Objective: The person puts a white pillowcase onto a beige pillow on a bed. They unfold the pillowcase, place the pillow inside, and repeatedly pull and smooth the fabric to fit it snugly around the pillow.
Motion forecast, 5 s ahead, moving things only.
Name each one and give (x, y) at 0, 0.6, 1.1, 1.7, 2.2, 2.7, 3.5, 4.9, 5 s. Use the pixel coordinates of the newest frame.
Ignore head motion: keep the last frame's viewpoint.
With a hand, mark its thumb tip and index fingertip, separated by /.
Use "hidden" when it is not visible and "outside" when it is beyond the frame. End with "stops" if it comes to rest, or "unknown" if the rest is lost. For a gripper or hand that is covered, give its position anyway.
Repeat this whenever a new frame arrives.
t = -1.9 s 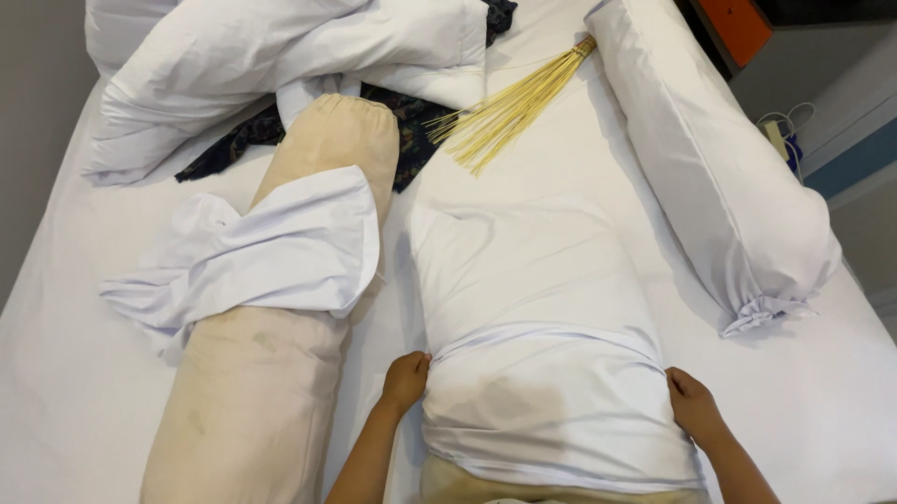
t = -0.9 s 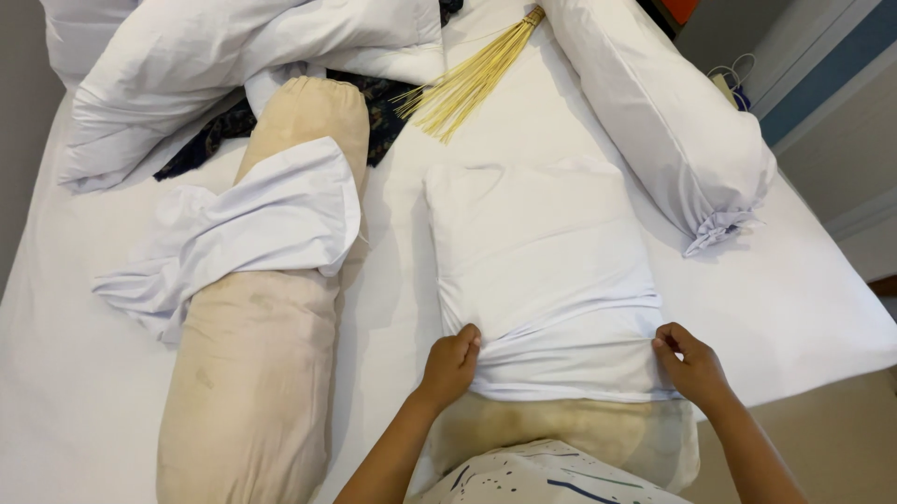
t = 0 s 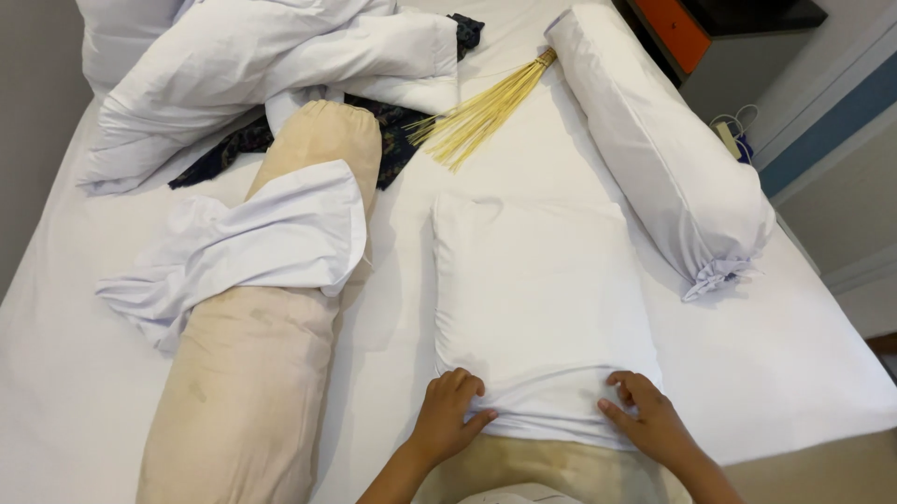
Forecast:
white pillowcase: (541, 319) (539, 314) (543, 306) (539, 296) (535, 268) (533, 248) (540, 281) stops
left hand: (494, 413)/(482, 397) (508, 325)/(513, 322) (522, 346)/(515, 351) (496, 263)/(477, 244) (452, 214)/(433, 214) (405, 195)/(392, 193) (437, 288)/(440, 295) (539, 302)/(526, 309) (539, 318)/(524, 315)
right hand: (603, 403)/(612, 389) (583, 345)/(582, 341) (588, 358)/(588, 366) (590, 289)/(606, 267) (578, 209)/(597, 208) (640, 178)/(638, 175) (639, 255)/(636, 260) (577, 272)/(576, 272) (585, 274)/(583, 271)

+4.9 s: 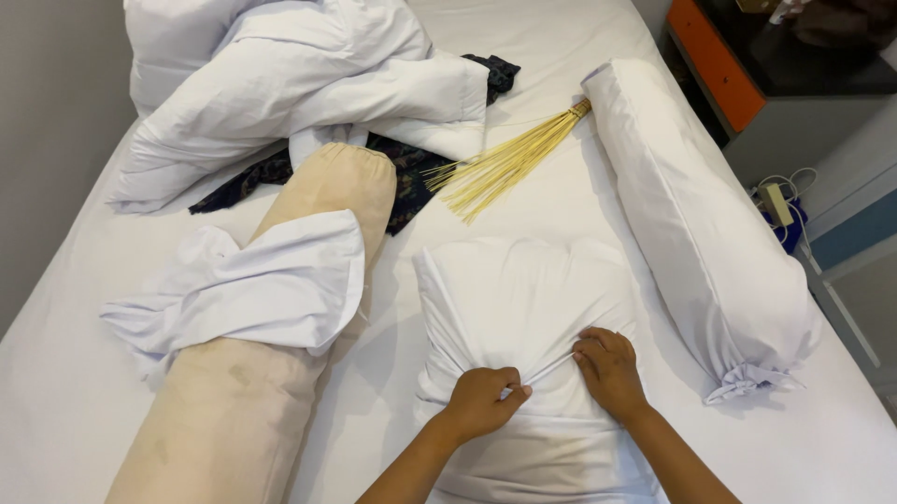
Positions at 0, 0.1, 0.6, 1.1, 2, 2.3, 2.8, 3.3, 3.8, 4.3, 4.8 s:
white pillowcase: (530, 367) (526, 365) (523, 383) (522, 405) (504, 398) (504, 386) (515, 384) (531, 358) (523, 368) (527, 364) (515, 370)
left hand: (523, 392)/(511, 394) (519, 411)/(506, 402) (476, 464)/(466, 460) (528, 484)/(539, 473) outside (546, 473)/(546, 476) (597, 455)/(606, 440) (588, 441)/(588, 425) (420, 369)/(415, 349) (412, 356)/(420, 348) (412, 384)/(421, 390)
right hand: (576, 357)/(575, 355) (582, 363)/(581, 358) (589, 454)/(582, 449) (562, 489)/(558, 488) (599, 354)/(590, 352) (605, 353)/(603, 358) (638, 426)/(617, 400) (629, 388)/(623, 385) (620, 379)/(619, 384) (624, 379)/(620, 376) (636, 378)/(629, 385)

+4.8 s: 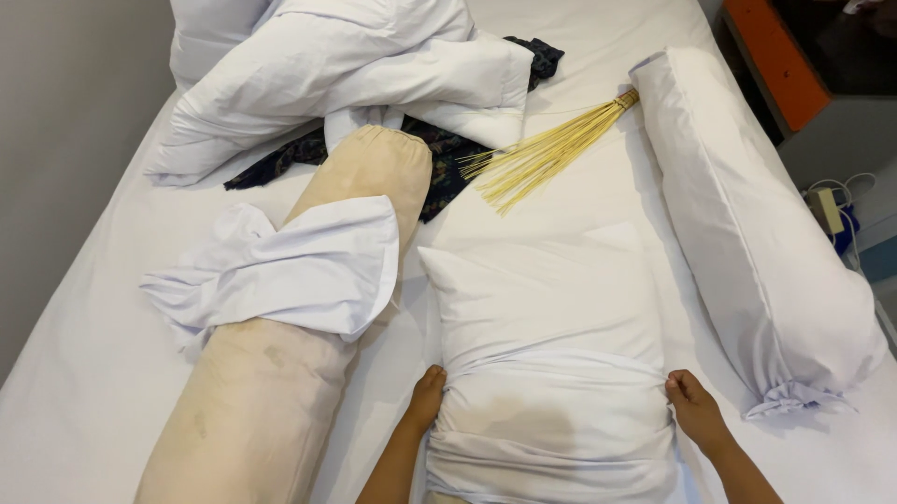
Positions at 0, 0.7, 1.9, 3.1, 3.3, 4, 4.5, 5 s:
white pillowcase: (547, 367) (538, 398) (536, 354) (539, 362) (535, 370) (560, 373) (563, 379) (546, 372)
beige pillow: (446, 498) outside hidden hidden hidden outside outside outside
left hand: (442, 374)/(450, 381) (432, 412)/(424, 398) (423, 291)/(424, 297) (432, 333)/(433, 341) (430, 352)/(428, 362) (504, 339)/(499, 320) (516, 330)/(521, 335) (513, 352)/(507, 350)
right hand: (671, 382)/(663, 389) (657, 428)/(663, 415) (598, 276)/(621, 277) (650, 354)/(639, 355) (648, 358)/(636, 363) (670, 395)/(662, 396) (633, 361)/(640, 339) (601, 362)/(598, 351)

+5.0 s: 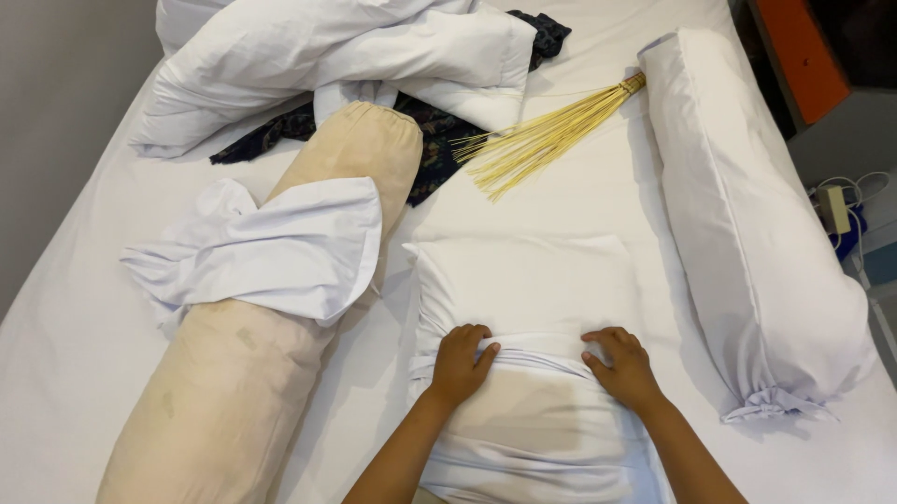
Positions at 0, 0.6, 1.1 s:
left hand: (496, 346)/(490, 342) (489, 341)/(480, 337) (439, 332)/(445, 321)
right hand: (588, 359)/(586, 347) (594, 333)/(591, 338) (630, 367)/(626, 355)

